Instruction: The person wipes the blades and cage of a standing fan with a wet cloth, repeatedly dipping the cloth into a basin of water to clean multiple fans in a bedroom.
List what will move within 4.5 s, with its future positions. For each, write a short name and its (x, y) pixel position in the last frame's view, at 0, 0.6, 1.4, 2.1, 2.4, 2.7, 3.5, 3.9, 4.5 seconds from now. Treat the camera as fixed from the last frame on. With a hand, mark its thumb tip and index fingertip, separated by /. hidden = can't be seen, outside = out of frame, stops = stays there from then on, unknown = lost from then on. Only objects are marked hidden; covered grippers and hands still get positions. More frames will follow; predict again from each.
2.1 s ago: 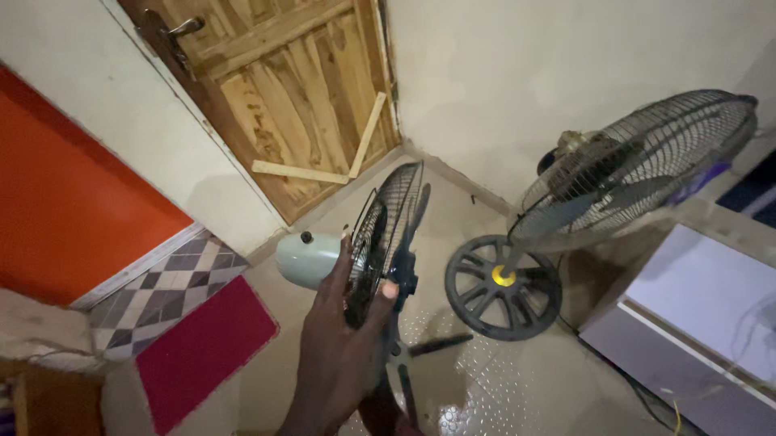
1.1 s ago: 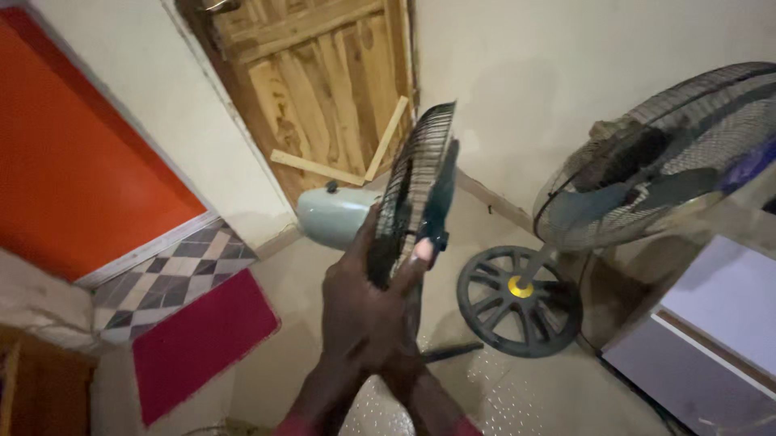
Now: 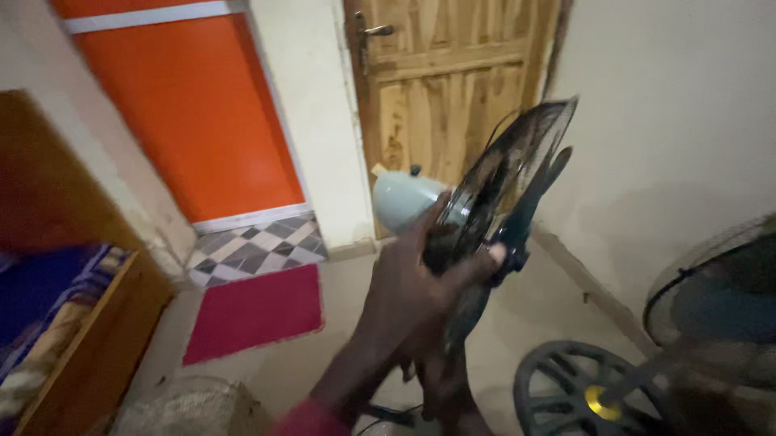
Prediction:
standing fan with teal blades and no front cage: (483, 224) (481, 254) (468, 248) (467, 252) (490, 251) (474, 252) stops
reddish-pink cloth: hidden (399, 271) (429, 315) (370, 348) (372, 312) (362, 336) hidden hidden (381, 371)
left hand: (498, 258)/(463, 203) (409, 309)/(415, 283) (360, 289)/(383, 271) (337, 286)/(373, 309) (355, 291)/(386, 296) (344, 295)/(381, 281) (336, 288)/(375, 281) (330, 288)/(368, 274) (336, 285)/(379, 285)
right hand: (432, 300)/(430, 272) (399, 332)/(388, 308) (423, 327)/(421, 320) (379, 350)/(361, 328) (373, 332)/(371, 295) (386, 382)/(364, 345) (487, 309)/(490, 262) (431, 328)/(441, 300) (396, 386)/(377, 365)

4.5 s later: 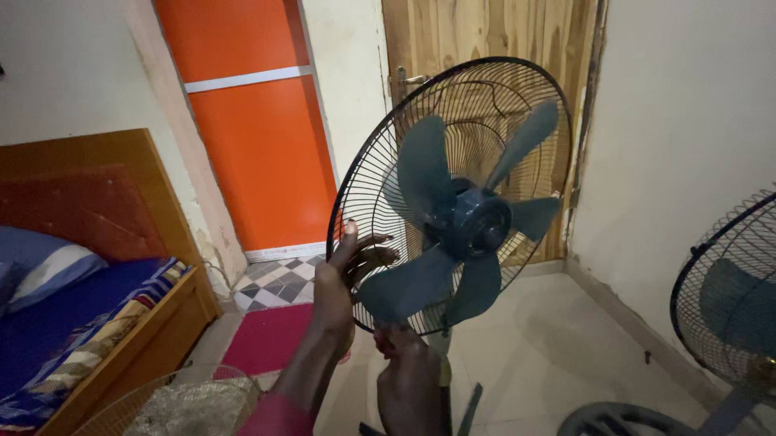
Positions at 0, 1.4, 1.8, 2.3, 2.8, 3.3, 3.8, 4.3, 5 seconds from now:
reddish-pink cloth: (387, 340) (426, 282) (388, 290) (394, 267) (402, 237) (407, 232) (448, 211) (436, 180) (449, 186)
left hand: (345, 228)/(386, 245) (329, 243)/(367, 240) (349, 234)/(379, 245) (356, 240)/(386, 248) (362, 243)/(388, 257) (369, 242)/(393, 256) (369, 245)/(392, 252) (369, 231)/(400, 252) (356, 231)/(387, 245)
right hand: (400, 355)/(384, 336) (465, 270)/(465, 262) (411, 272)/(411, 259) (427, 265)/(435, 250) (381, 277)/(401, 229) (390, 281)/(406, 232) (397, 290)/(401, 264) (407, 226)/(419, 198) (499, 188)/(504, 175)

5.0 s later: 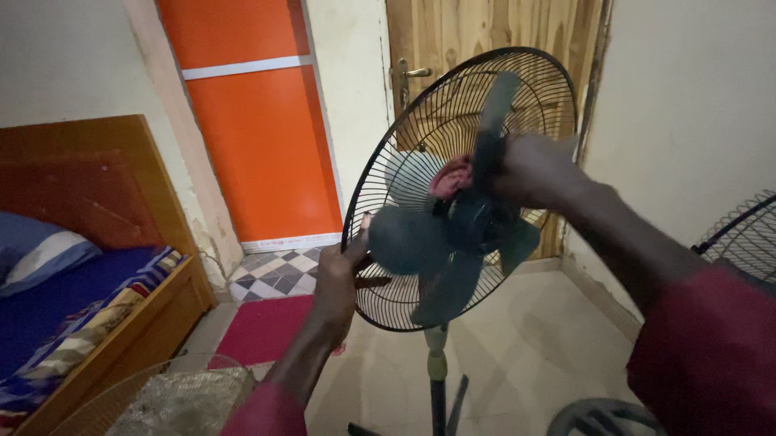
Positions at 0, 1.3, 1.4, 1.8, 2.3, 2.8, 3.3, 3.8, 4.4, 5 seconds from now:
standing fan with teal blades and no front cage: (473, 216) (476, 208) (481, 206) (480, 206) (486, 201) (471, 209) (482, 210) (479, 210) (477, 204) (463, 212)
reddish-pink cloth: (452, 178) (430, 240) (433, 233) (431, 240) (431, 171) (439, 152) (564, 297) (545, 221) (515, 308) (608, 194)
left hand: (364, 219)/(392, 235) (363, 214)/(391, 231) (365, 213)/(396, 235) (372, 213)/(399, 229) (367, 220)/(386, 225) (361, 217)/(386, 224) (367, 215)/(392, 229) (356, 214)/(387, 224) (347, 218)/(375, 219) (337, 229)/(344, 222)
right hand: (502, 180)/(506, 168) (468, 252)/(461, 247) (466, 253)/(453, 241) (455, 222)/(456, 222) (451, 170)/(426, 151) (442, 157)/(446, 160) (584, 281)/(563, 274) (543, 226)/(537, 216) (547, 291)/(522, 284) (638, 170)/(609, 154)

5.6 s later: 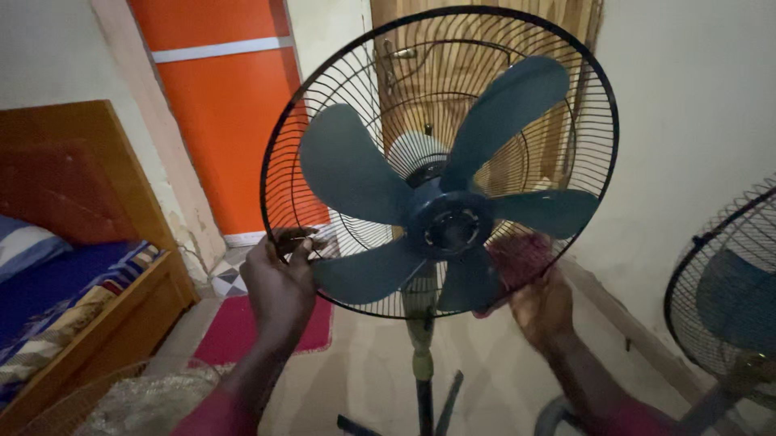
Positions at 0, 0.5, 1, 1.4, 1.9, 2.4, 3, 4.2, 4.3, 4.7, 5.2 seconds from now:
standing fan with teal blades and no front cage: (446, 218) (444, 211) (444, 212) (449, 212) (450, 212) (448, 207) (454, 206) (470, 210) (470, 210) (453, 204) (457, 204)
reddish-pink cloth: (519, 263) (553, 252) (520, 294) (544, 260) (520, 281) (441, 329) (448, 319) (335, 349) (309, 345) (287, 230) (283, 194)
left hand: (305, 240)/(306, 233) (306, 243)/(305, 237) (305, 248)/(306, 244) (310, 250)/(312, 246) (310, 249)/(305, 244) (307, 251)/(308, 245) (321, 251)/(325, 247) (314, 326)/(326, 338) (291, 302)/(299, 327) (243, 196)/(261, 179) (252, 163)/(278, 159)
right hand: (546, 258)/(524, 242) (592, 228)/(578, 218) (545, 261)/(539, 257) (560, 235)/(554, 223) (546, 248)/(532, 256) (478, 298)/(470, 295) (473, 296)/(464, 285) (368, 319)/(354, 323) (398, 333)/(392, 346) (460, 312)/(455, 307) (482, 288)/(467, 291)

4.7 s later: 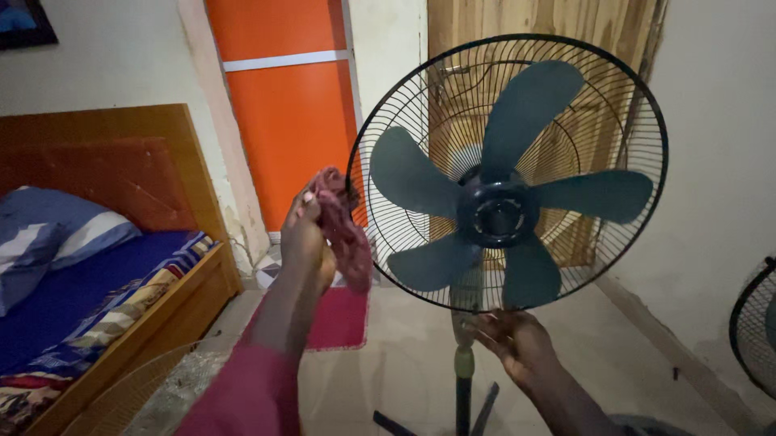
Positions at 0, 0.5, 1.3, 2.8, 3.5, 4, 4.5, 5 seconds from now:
reddish-pink cloth: (342, 228) (345, 194) (386, 250) (347, 275) (420, 253) (416, 315) (472, 298) (389, 402)
left hand: (306, 195)/(321, 180) (319, 165)/(343, 162) (376, 210)/(406, 216) (352, 280)/(341, 269) (397, 238)/(398, 233) (425, 267)/(441, 266) (482, 295)/(485, 301) (354, 365)/(372, 358)
right hand: (499, 314)/(493, 310) (522, 292)/(506, 294) (504, 299)/(509, 304) (505, 300)/(505, 298) (516, 302)/(503, 306) (497, 306)/(502, 303) (499, 311)/(495, 309) (417, 372)/(400, 383)

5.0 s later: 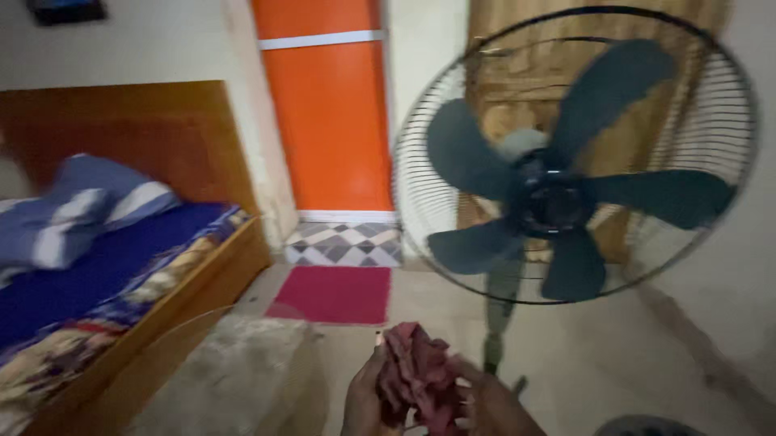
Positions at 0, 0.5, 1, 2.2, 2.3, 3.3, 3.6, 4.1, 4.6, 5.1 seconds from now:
reddish-pink cloth: (418, 373) outside outside outside outside outside hidden hidden hidden outside
left hand: (387, 335)/(404, 330) outside outside outside outside outside outside outside outside outside
right hand: (448, 347)/(428, 357) (271, 407)/(264, 423) outside outside outside outside outside outside outside outside

